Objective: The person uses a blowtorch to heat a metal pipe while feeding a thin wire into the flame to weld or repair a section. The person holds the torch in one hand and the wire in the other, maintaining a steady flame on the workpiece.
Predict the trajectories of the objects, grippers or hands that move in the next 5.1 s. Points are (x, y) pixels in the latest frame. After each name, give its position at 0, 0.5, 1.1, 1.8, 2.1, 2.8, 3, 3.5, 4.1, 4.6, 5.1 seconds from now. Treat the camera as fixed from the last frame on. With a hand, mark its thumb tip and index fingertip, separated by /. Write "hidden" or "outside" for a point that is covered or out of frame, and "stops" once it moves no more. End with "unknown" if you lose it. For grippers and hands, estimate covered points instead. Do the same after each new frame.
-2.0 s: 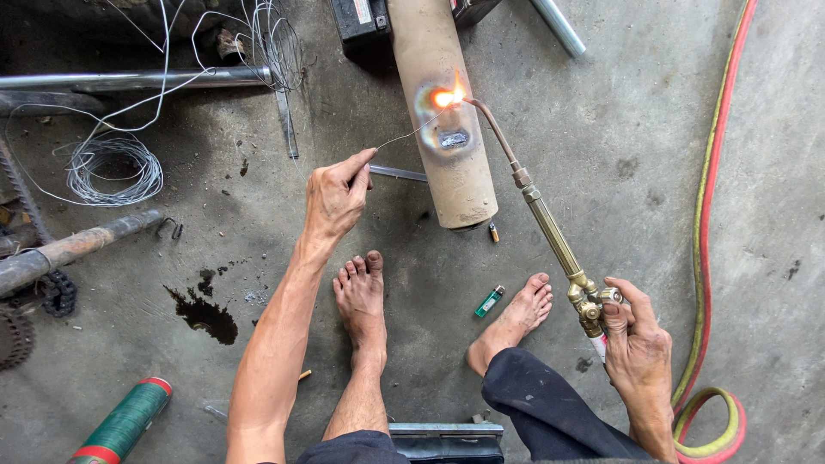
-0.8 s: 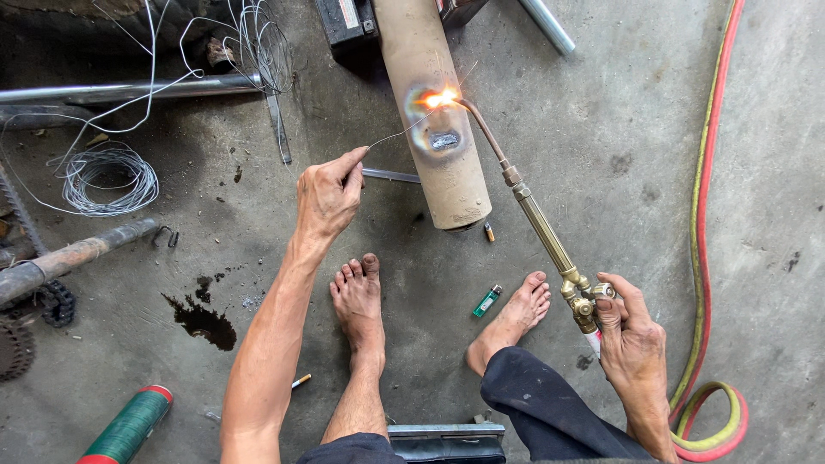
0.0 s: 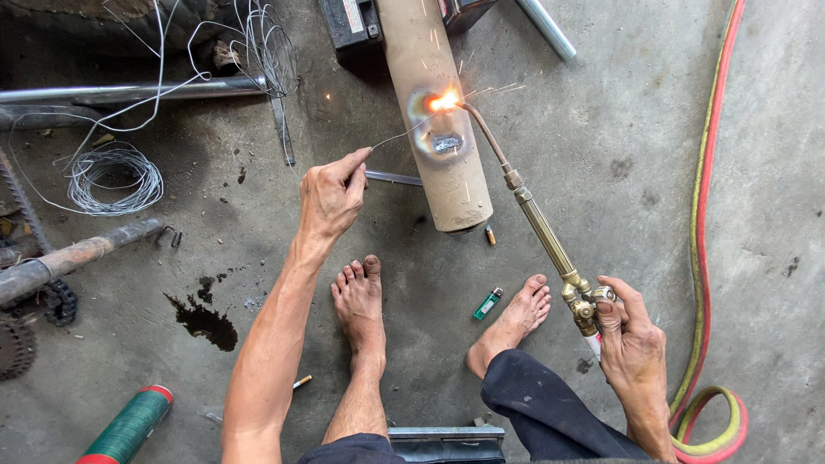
brass welding torch: (544, 232) (543, 233) (543, 233) (545, 233) (545, 234) (543, 232) (546, 235) (556, 263) (568, 258) (558, 247) (555, 245)
thin filler wire: (374, 147) (376, 147) (377, 146) (378, 144) (378, 141) (379, 139) (373, 142) (238, 157) (298, 145) (261, 142) (323, 147)
left hand: (360, 165)/(370, 149) (362, 165)/(372, 149) (362, 165)/(371, 148) (364, 162)/(373, 147) (364, 160)/(373, 145) (364, 158)/(374, 141) (360, 166)/(369, 146) (242, 185)/(249, 164) (278, 178)/(297, 160) (307, 169)/(326, 149) (306, 160)/(317, 147)
right hand: (603, 303)/(603, 282) (603, 304)/(602, 283) (603, 304)/(604, 283) (603, 303)/(603, 281) (603, 302)/(603, 282) (602, 301)/(602, 280) (608, 308)/(605, 287) (623, 335)/(616, 312) (633, 333)/(629, 313) (617, 321)/(616, 300) (611, 320)/(611, 301)

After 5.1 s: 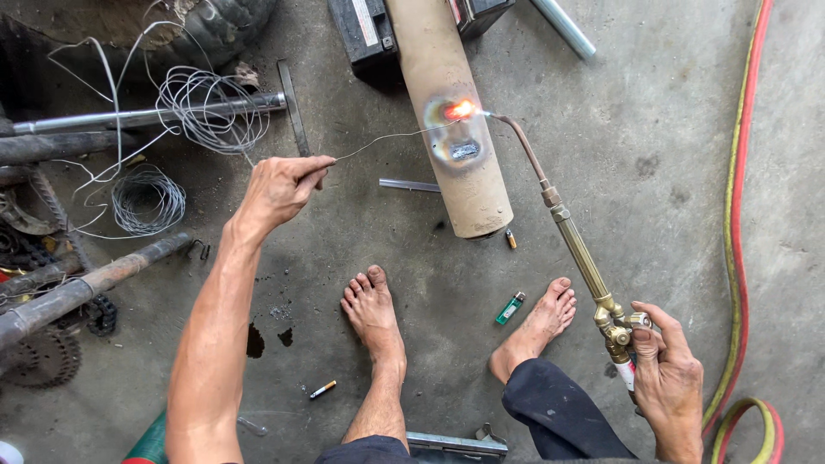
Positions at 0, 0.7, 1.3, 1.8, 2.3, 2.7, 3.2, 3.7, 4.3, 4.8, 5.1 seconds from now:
brass welding torch: (577, 250) (567, 243) (556, 243) (554, 242) stops
thin filler wire: (340, 159) (346, 174) (346, 173) (347, 171) (347, 168) (348, 166) (349, 166) (352, 166) (355, 164) stops
left hand: (325, 173)/(335, 159) (334, 187)/(340, 177) (334, 186)/(340, 176) (336, 184)/(341, 174) (337, 180)/(341, 171) (338, 176)/(344, 169) (338, 176)/(344, 169) (341, 178)/(347, 169) (344, 177)/(350, 168) stops
right hand: (638, 328)/(638, 307) (624, 319)/(626, 299) (614, 317)/(614, 296) stops

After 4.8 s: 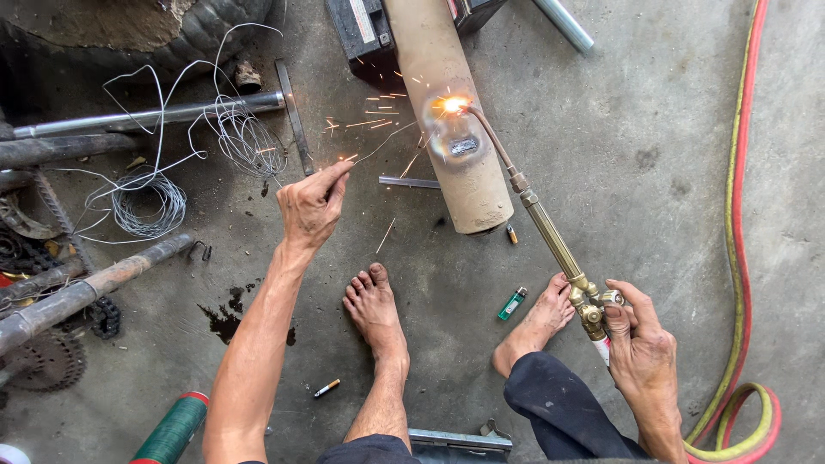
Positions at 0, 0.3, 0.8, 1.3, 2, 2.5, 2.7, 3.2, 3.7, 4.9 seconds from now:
brass welding torch: (550, 236) (550, 236) (549, 238) (577, 244) (557, 235) stops
thin filler wire: (357, 161) (359, 162) (359, 162) (360, 156) (365, 155) (365, 154) (365, 154) (367, 155) (368, 155) (375, 152)
left hand: (346, 175)/(351, 163) (349, 176)/(354, 166) (349, 175)/(354, 165) (348, 170)/(354, 160) (353, 165)/(359, 160) (354, 166)/(361, 159) (354, 166)/(361, 159) (357, 166)/(362, 158) (358, 166)/(363, 158) (364, 164)/(370, 157)
right hand: (611, 308)/(612, 286) (611, 308)/(612, 286) (610, 308)/(611, 287) (637, 321)/(636, 302) (618, 307)/(618, 286) (616, 306)/(616, 286) stops

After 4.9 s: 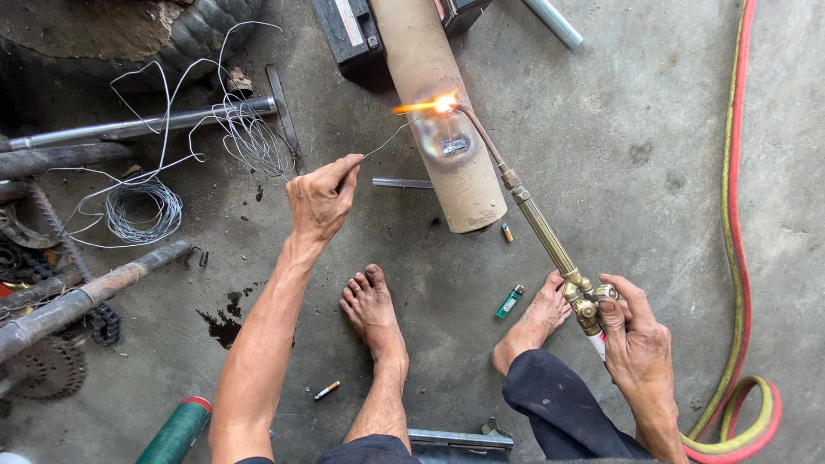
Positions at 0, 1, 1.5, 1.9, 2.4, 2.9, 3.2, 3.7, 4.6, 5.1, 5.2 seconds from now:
brass welding torch: (544, 232) (580, 247) (553, 232) (549, 232) (548, 232) (546, 231) (546, 231) (564, 242) (548, 232) stops
thin filler wire: (366, 155) (354, 168) (375, 147) (374, 148) (375, 147) (376, 145) (376, 145) (375, 148) (380, 143) stops
left hand: (356, 166)/(362, 160) (342, 178)/(347, 172) (364, 156)/(368, 156) (362, 157)/(368, 155) (364, 155)/(370, 154) (365, 154)/(370, 153) (364, 153)/(369, 153) (363, 157)/(370, 156) (367, 153)/(373, 152) stops
right hand: (605, 302)/(605, 281) (638, 323)/(639, 301) (615, 307)/(616, 284) (609, 304)/(612, 282) (610, 305)/(611, 282) (607, 303)/(609, 282) (607, 305)/(608, 282) (623, 317)/(626, 294) (610, 305)/(611, 283) stops

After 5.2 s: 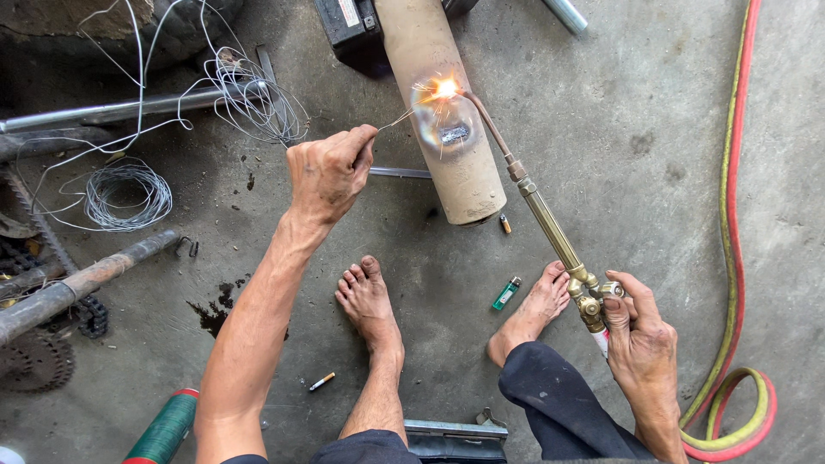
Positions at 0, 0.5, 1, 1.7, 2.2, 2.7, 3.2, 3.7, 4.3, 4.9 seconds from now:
brass welding torch: (549, 224) (549, 224) (548, 226) (548, 228) (568, 234) (571, 256) (579, 250) (580, 250) (565, 232) (552, 226)
thin filler wire: (380, 128) (384, 126) (385, 127) (386, 129) (355, 149) (247, 137) (313, 131) (330, 129) (351, 146) (357, 142)
left hand: (368, 136)/(372, 137) (369, 138)/(376, 133) (371, 138)/(377, 137) (371, 139)/(377, 138) (347, 162)/(355, 158) (282, 171)/(290, 152) (302, 145)/(305, 132) (276, 126)/(323, 114) (332, 153)/(342, 153) (334, 150)/(351, 147)
right hand: (610, 300)/(612, 278) (610, 299)/(612, 277) (610, 301)/(611, 278) (609, 301)/(611, 279) (630, 309)/(628, 288) (639, 332)/(635, 311) (645, 323)/(641, 304) (643, 328)/(642, 304) (627, 306)/(629, 285) (611, 302)/(615, 280)

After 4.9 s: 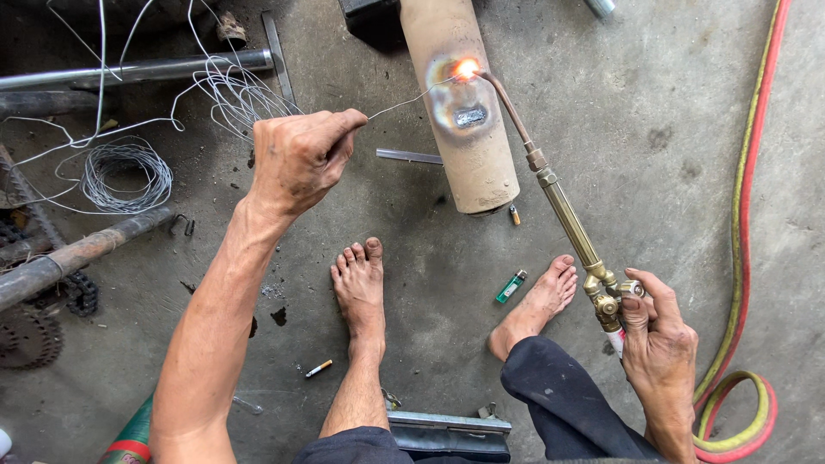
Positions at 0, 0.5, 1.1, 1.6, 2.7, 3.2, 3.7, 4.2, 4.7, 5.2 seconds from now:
thin filler wire: (371, 117) (373, 114) (375, 114) (374, 116) (380, 113) (379, 109) (379, 109) (380, 106) stops

